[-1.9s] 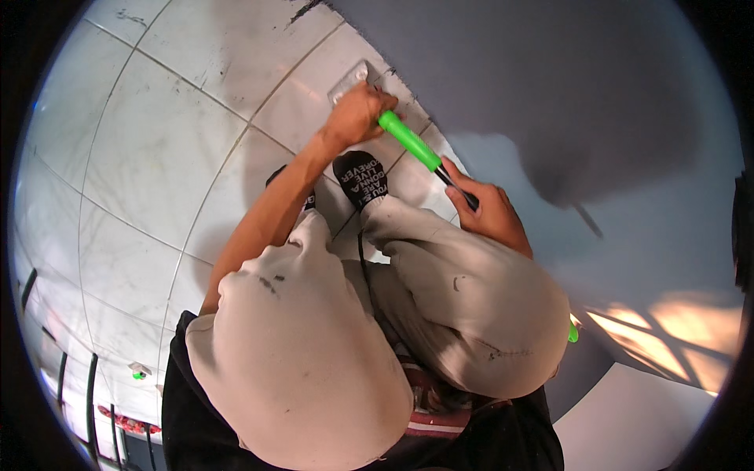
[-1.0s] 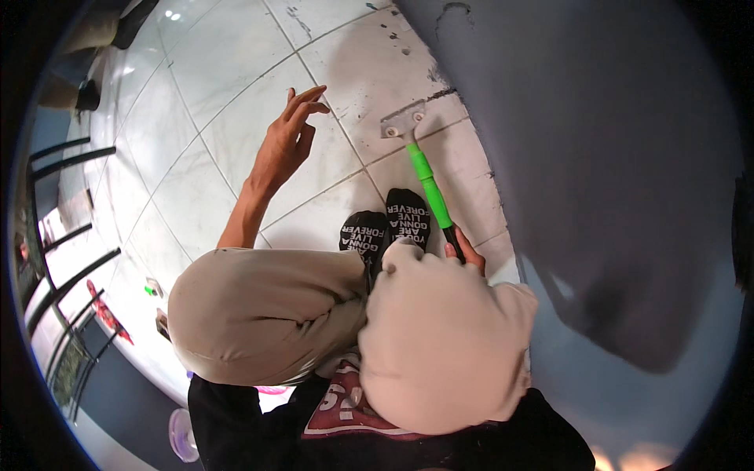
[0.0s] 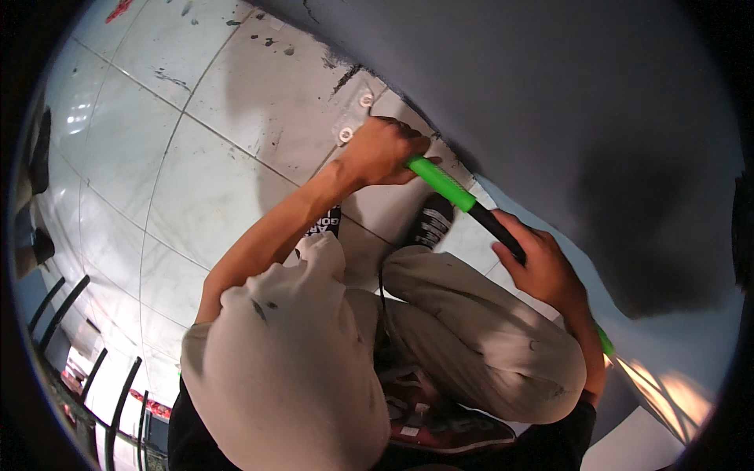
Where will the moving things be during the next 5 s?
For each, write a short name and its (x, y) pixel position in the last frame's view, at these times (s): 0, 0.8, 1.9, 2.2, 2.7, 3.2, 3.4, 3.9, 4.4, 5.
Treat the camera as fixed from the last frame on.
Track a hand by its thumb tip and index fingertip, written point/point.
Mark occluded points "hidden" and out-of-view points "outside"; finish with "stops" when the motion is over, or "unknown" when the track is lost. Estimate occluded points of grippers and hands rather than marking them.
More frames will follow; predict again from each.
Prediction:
green and black long-handled floor scraper: (487, 220) (482, 214) (476, 217) (470, 214) (474, 220) (463, 200) (477, 218) (462, 200) (461, 209) (462, 207)
left hand: (425, 167)/(416, 152) (422, 159)/(422, 149) (414, 158)/(415, 150) (408, 158)/(411, 148) (413, 166)/(414, 154) (391, 147)/(396, 133) (410, 160)/(413, 150) (389, 143)/(395, 131) (396, 151)/(398, 139) (392, 149)/(395, 136)
right hand: (497, 247)/(495, 215) (508, 255)/(491, 215) (499, 258)/(487, 213) (493, 256)/(478, 210) (501, 262)/(483, 221) (491, 238)/(474, 199) (502, 258)/(489, 217) (487, 239)/(471, 197) (483, 246)/(470, 207) (486, 245)/(472, 206)

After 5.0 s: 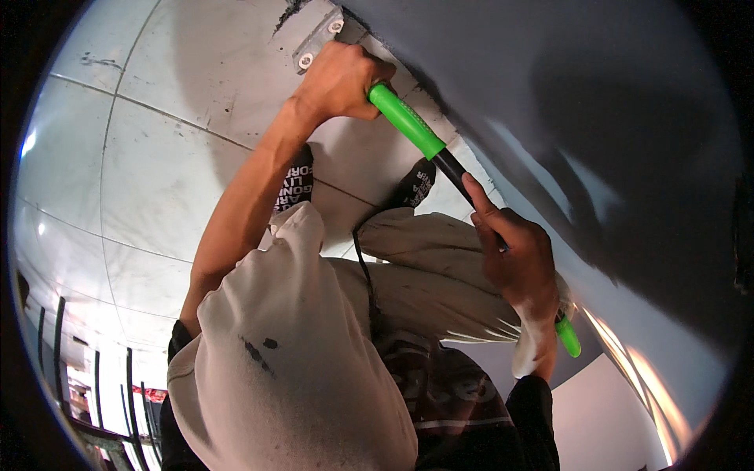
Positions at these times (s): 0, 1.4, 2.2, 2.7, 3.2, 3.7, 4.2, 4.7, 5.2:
green and black long-handled floor scraper: (456, 174) (439, 160) (430, 132) (456, 172) (422, 138) (432, 159) (425, 141) (424, 144) (426, 176)
left hand: (374, 98)/(378, 83) (357, 83)/(353, 65) (332, 59)/(327, 43) (371, 90)/(363, 76) (335, 59)/(325, 45) (346, 75)/(340, 62) (337, 63)/(329, 50) (326, 66)/(322, 52) (340, 90)/(336, 76)
right hand: (481, 221)/(470, 180) (460, 207)/(448, 157) (457, 184)/(442, 135) (481, 223)/(469, 175) (448, 188)/(436, 141) (455, 208)/(444, 161) (449, 188)/(434, 150) (450, 194)/(433, 142) (445, 226)/(435, 179)

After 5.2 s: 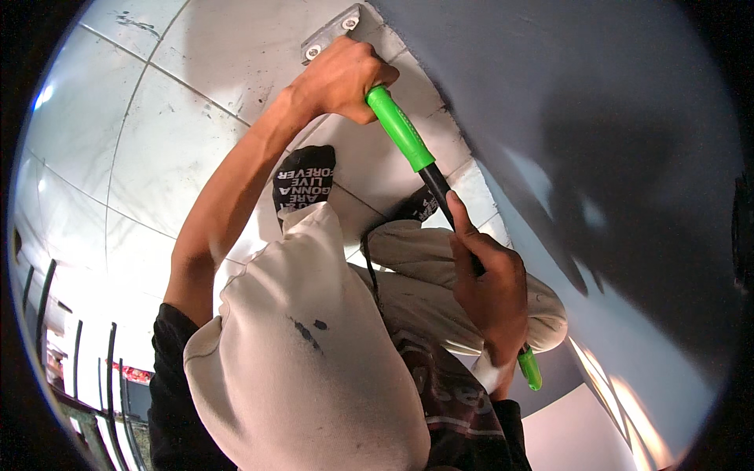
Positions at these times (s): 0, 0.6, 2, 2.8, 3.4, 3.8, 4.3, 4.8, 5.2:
green and black long-handled floor scraper: (443, 193) (416, 157) (423, 187) (460, 158) (440, 142) (449, 153) (444, 144) (460, 176) (469, 199)
left hand: (369, 100)/(368, 86) (350, 67)/(338, 52) (362, 83)/(339, 71) (369, 69)/(361, 51) (345, 52)/(329, 35) (354, 64)/(345, 45) (353, 55)/(341, 42) (373, 89)/(368, 70) (391, 105)/(383, 89)
right hand: (456, 241)/(453, 197) (440, 216)/(432, 161) (562, 355)/(544, 313) (505, 190)/(484, 152) (488, 174)/(458, 148) (495, 184)/(467, 163) (493, 175)/(463, 153) (506, 211)/(481, 190) (514, 232)/(486, 212)

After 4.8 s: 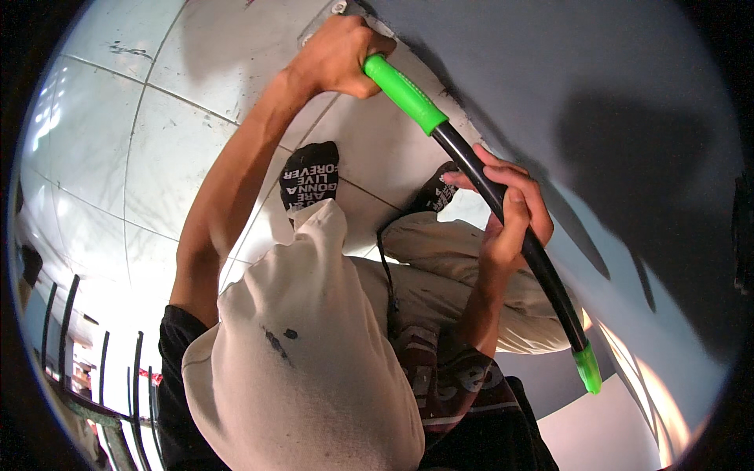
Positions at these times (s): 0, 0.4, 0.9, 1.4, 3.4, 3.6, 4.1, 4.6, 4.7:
green and black long-handled floor scraper: (465, 159) (477, 182) (422, 117) (425, 123) (433, 132) (430, 129) (397, 113) (408, 142) (396, 130)
left hand: (371, 80)/(363, 62) (391, 94)/(380, 79) (328, 41)/(310, 31) (330, 49)/(315, 37) (355, 50)/(344, 42) (352, 46)/(338, 35) (325, 31)/(307, 20) (336, 58)/(325, 45) (324, 42)/(306, 31)
right hand: (514, 191)/(486, 170) (525, 213)/(495, 194) (479, 142)/(440, 124) (484, 154)/(447, 130) (491, 159)/(456, 138) (488, 154)/(453, 137) (457, 132)/(416, 118) (462, 170)/(426, 156) (443, 148)/(411, 134)

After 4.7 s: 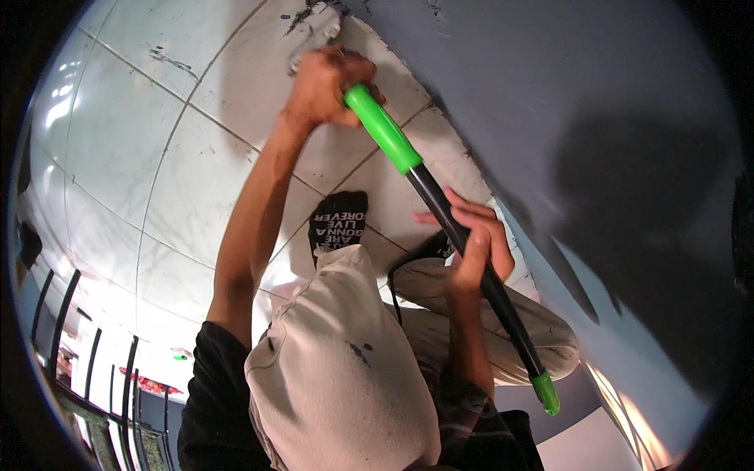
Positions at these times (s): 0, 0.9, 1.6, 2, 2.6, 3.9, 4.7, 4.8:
green and black long-handled floor scraper: (434, 198) (438, 162) (466, 194) (458, 185) (455, 198) (418, 155) (467, 219) (481, 232)
left hand: (369, 98)/(354, 85) (368, 74)/(345, 61) (395, 101)/(377, 88) (384, 95)/(367, 80) (381, 105)/(367, 90) (338, 64)/(326, 52) (174, 121)/(163, 88) (158, 173)/(144, 150)
right hand: (475, 224)/(449, 207) (492, 188)/(461, 170) (520, 227)/(494, 207) (510, 219)/(484, 199) (507, 227)/(478, 212) (463, 181)/(441, 163) (483, 235)/(482, 217) (501, 251)/(498, 235)

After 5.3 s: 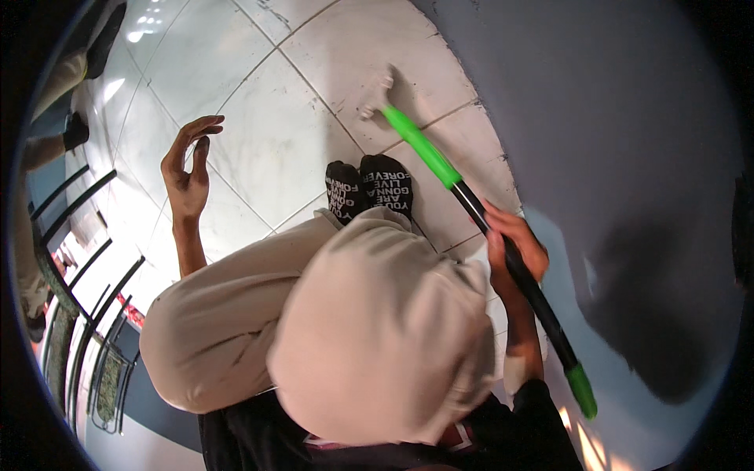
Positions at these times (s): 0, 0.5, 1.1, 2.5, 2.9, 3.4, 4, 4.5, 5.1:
green and black long-handled floor scraper: (474, 208) (484, 223) (457, 217) (470, 226) (452, 229) (446, 222) (495, 249) (499, 251) (417, 130)
left hand: (204, 140)/(215, 118) (194, 190)/(206, 177) (227, 178)/(237, 159) (418, 165)/(428, 156) (400, 162)/(411, 152) (403, 155)/(409, 149) (453, 176)/(459, 172) (454, 180)/(464, 175) (357, 88)/(370, 73)
right hand: (490, 230)/(488, 220) (501, 245)/(497, 235) (470, 241)/(472, 231) (621, 373)/(557, 387) (594, 379)/(535, 383) (590, 377)/(531, 381) (586, 384)/(541, 390) (591, 379)/(549, 386) (596, 259)/(542, 278)

